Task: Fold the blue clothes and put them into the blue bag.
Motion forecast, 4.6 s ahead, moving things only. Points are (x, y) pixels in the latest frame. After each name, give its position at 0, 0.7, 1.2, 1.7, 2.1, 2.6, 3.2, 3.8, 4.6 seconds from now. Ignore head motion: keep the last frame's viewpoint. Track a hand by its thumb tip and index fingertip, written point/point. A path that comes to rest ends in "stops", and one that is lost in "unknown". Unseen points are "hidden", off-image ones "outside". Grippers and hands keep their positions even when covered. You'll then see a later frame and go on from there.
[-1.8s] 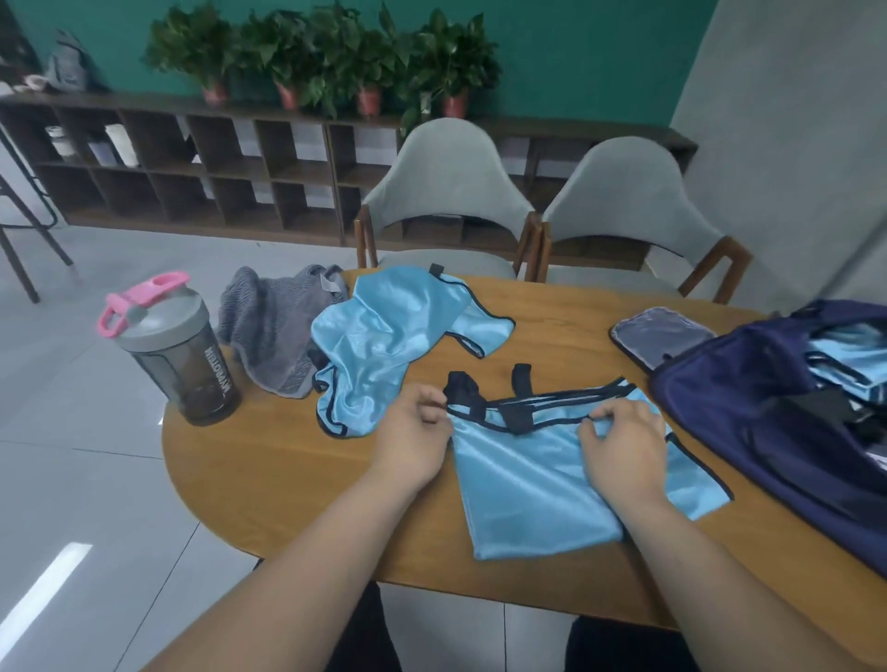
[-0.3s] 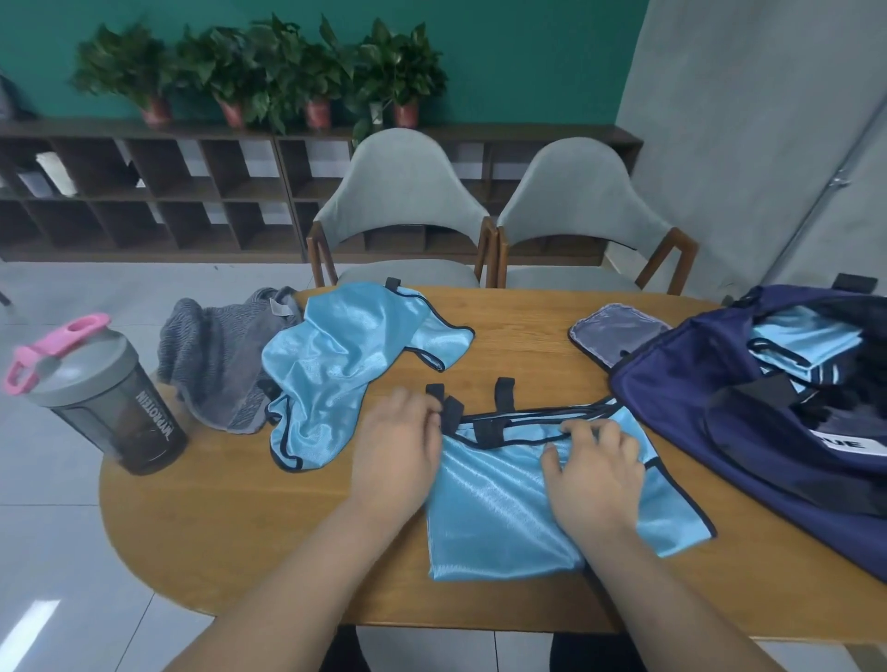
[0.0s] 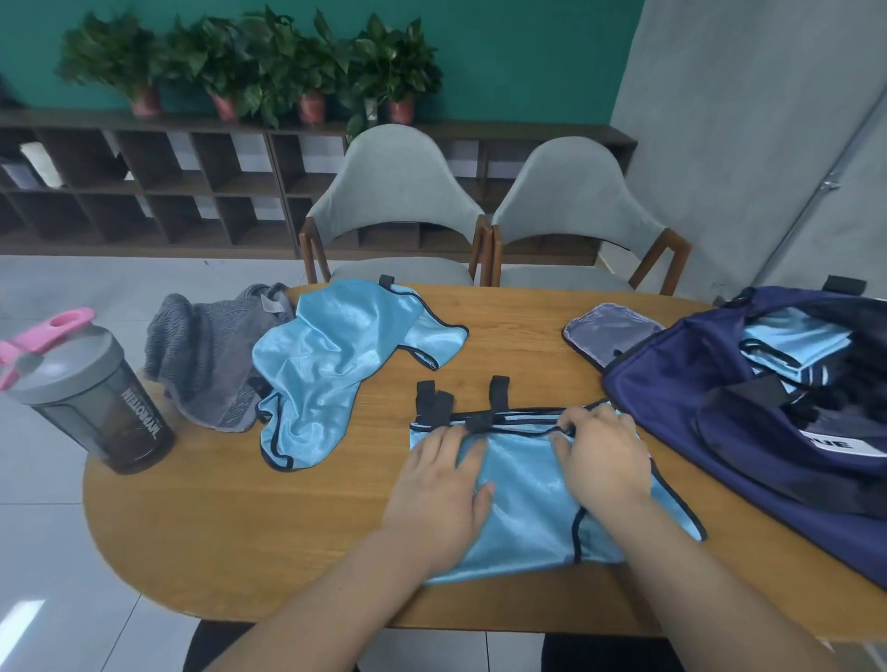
light blue vest with black trim: (534, 493) (535, 496) (532, 500) (530, 481) (531, 474) (529, 473) (510, 470) (512, 465) (502, 464)
left hand: (491, 477)/(481, 437) (500, 486)/(478, 422) (493, 489)/(483, 451) (479, 486)/(472, 419) (486, 456)/(469, 407) (495, 464)/(473, 407) (487, 456)/(453, 401) (476, 448)/(457, 393) (644, 570)/(623, 516)
right hand: (560, 429)/(565, 428) (500, 428)/(489, 399) (500, 417)/(497, 388) (594, 434)/(586, 401) (613, 415)/(611, 399) (621, 423)/(609, 407) (521, 460)/(519, 411) (558, 446)/(560, 404) (595, 422)/(597, 406)

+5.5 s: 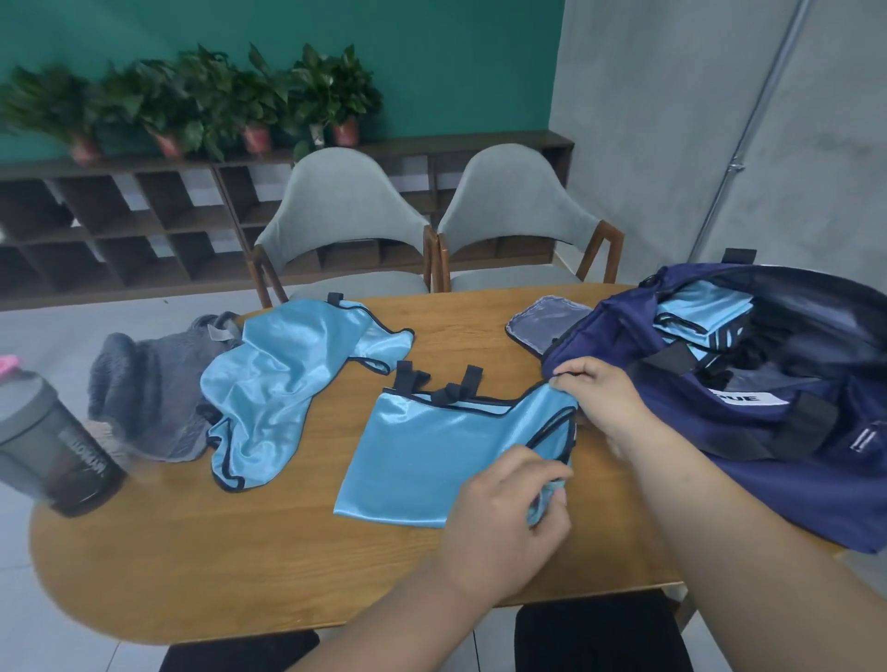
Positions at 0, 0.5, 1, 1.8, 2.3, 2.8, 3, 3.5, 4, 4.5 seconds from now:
light blue vest with black trim: (457, 450) (419, 442) (395, 473) (430, 459) (431, 463) (434, 460) (431, 460) (436, 461) (433, 458) (420, 448)
left hand: (553, 484)/(561, 467) (432, 470)/(425, 473) (338, 506)/(328, 490) (426, 444)/(419, 403) (426, 443)/(414, 398) (425, 442)/(414, 397) (426, 442)/(414, 398) (425, 443)/(415, 399) (424, 442)/(415, 399) (407, 429)/(393, 398)
right hand: (551, 383)/(553, 377) (462, 346)/(467, 336) (396, 384)/(400, 372) (460, 386)/(443, 387) (454, 416)/(439, 409) (461, 387)/(454, 381) (452, 409)/(433, 398) (483, 359)/(479, 363) (459, 369)/(453, 362) (424, 438)/(427, 407)

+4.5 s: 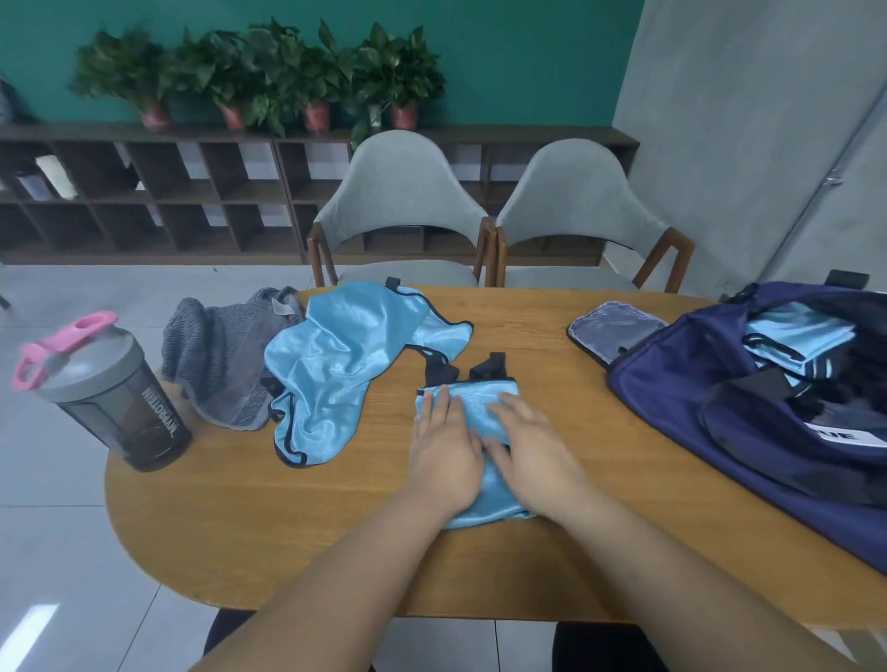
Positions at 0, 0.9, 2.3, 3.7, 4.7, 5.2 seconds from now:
left hand: (468, 425)/(454, 391) (409, 446)/(420, 408) (435, 487)/(435, 480) (447, 480)/(454, 430) (427, 469)/(428, 449) (418, 416)/(420, 404)
right hand: (487, 437)/(489, 405) (453, 529)/(449, 483) (420, 439)/(419, 412) (490, 481)/(494, 418) (521, 473)/(515, 453) (508, 407)/(489, 399)

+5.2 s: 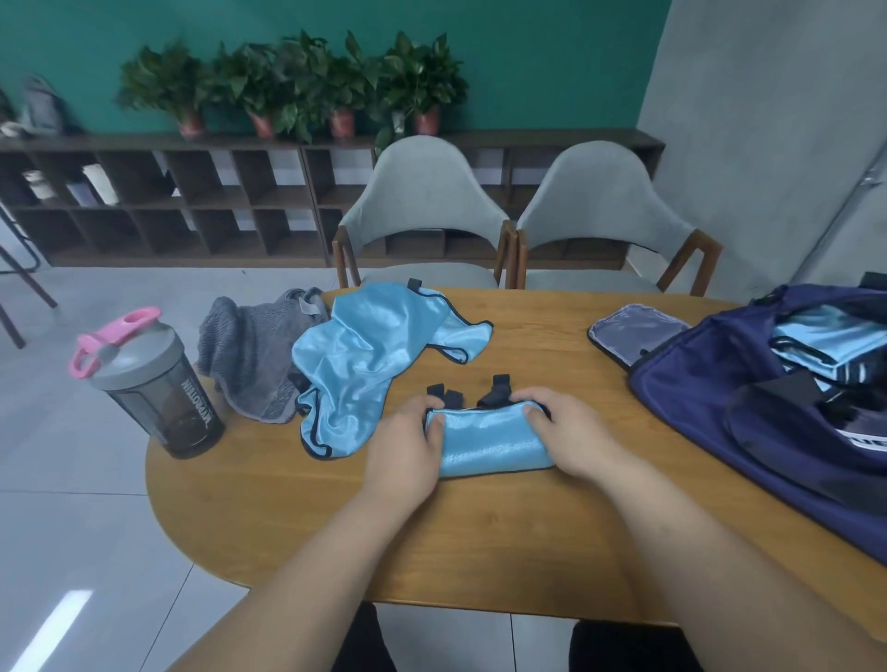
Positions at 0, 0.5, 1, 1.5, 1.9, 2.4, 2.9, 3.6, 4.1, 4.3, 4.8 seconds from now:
light blue vest with black trim: (489, 438) (485, 443) (487, 439) (494, 439) (484, 442) (479, 441) (488, 450) (483, 443) (506, 439) (513, 431) (631, 407)
left hand: (438, 412)/(440, 400) (443, 416)/(438, 422) (450, 407)/(451, 401) (485, 444)/(476, 399) (467, 443)/(468, 398) (466, 458)/(454, 409) (452, 435)/(452, 401) (438, 430)/(430, 418) (498, 420)/(476, 423) (518, 410)/(508, 421) (624, 381)/(621, 376)
right hand: (527, 406)/(508, 398) (520, 404)/(524, 422) (519, 397)/(517, 406) (523, 401)/(534, 386) (493, 457)/(504, 406) (497, 455)/(508, 407) (527, 448)/(528, 436) (507, 421)/(506, 411) (535, 423)/(534, 411) (538, 420)/(538, 409) (663, 383)/(662, 382)

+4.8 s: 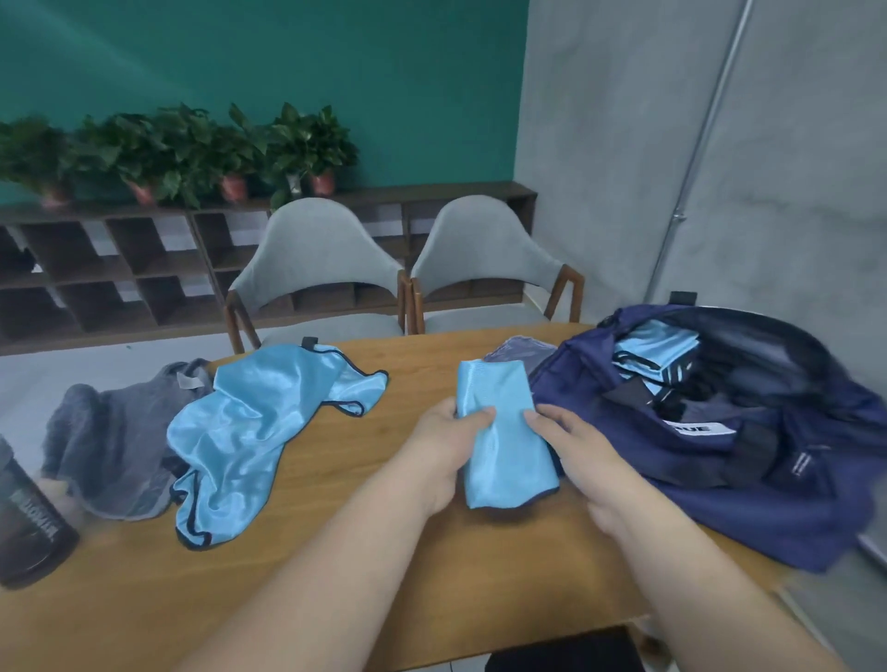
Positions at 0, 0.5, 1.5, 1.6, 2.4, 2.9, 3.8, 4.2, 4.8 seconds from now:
light blue vest with black trim: (504, 434) (675, 429) (713, 412) (712, 414) (732, 401) (733, 420) (731, 426) (730, 428) hidden
left hand: (493, 411)/(493, 406) (631, 419)/(633, 412) (695, 441)/(692, 447) (699, 446)/(696, 451) (687, 494)/(690, 488) (692, 483)/(692, 478) (603, 414)/(609, 392) (467, 435)/(465, 416) (291, 484)/(269, 460)
right hand: (524, 408)/(530, 406) (690, 416)/(695, 393) (724, 400)/(731, 399) (730, 402)/(749, 398) (732, 428)/(722, 417) (711, 416)/(718, 421) (665, 406)/(662, 394) (492, 374)/(490, 352) (324, 483)/(335, 441)

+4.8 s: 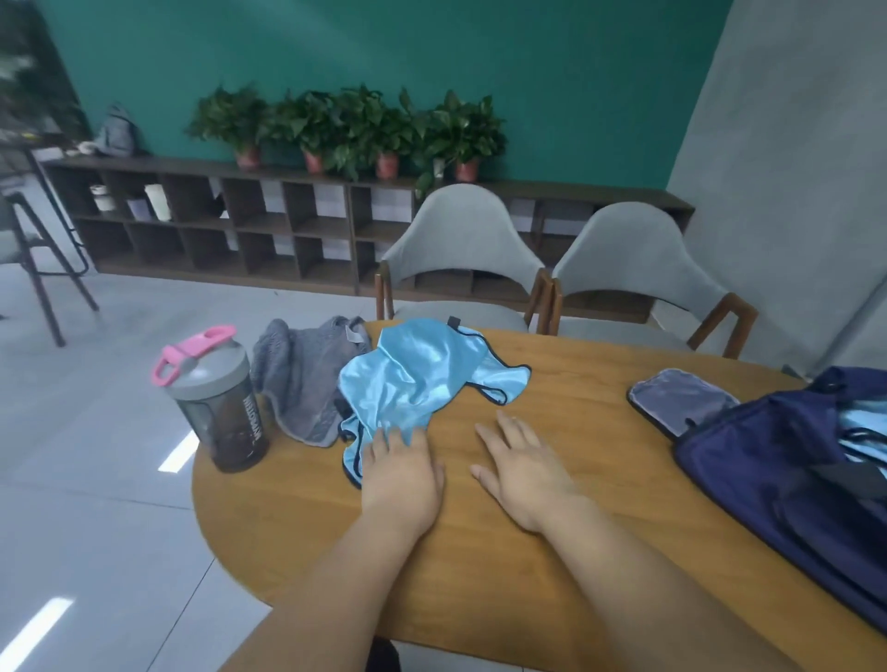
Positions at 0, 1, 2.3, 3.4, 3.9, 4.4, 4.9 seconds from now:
light blue vest with black trim: (416, 380) (468, 396) (473, 419) (527, 406) (527, 449) (529, 445) (545, 428)
left hand: (440, 454)/(420, 425) (463, 452)/(456, 433) (376, 422)/(385, 428) (472, 458)/(462, 447) (424, 434)/(432, 426) (510, 501)/(500, 451) (421, 357)/(432, 388)
right hand: (472, 462)/(480, 423) (567, 430)/(554, 415) (576, 447)/(564, 421) (526, 471)/(527, 446) (628, 430)/(619, 430) (546, 489)/(544, 460) (657, 428)/(653, 386)

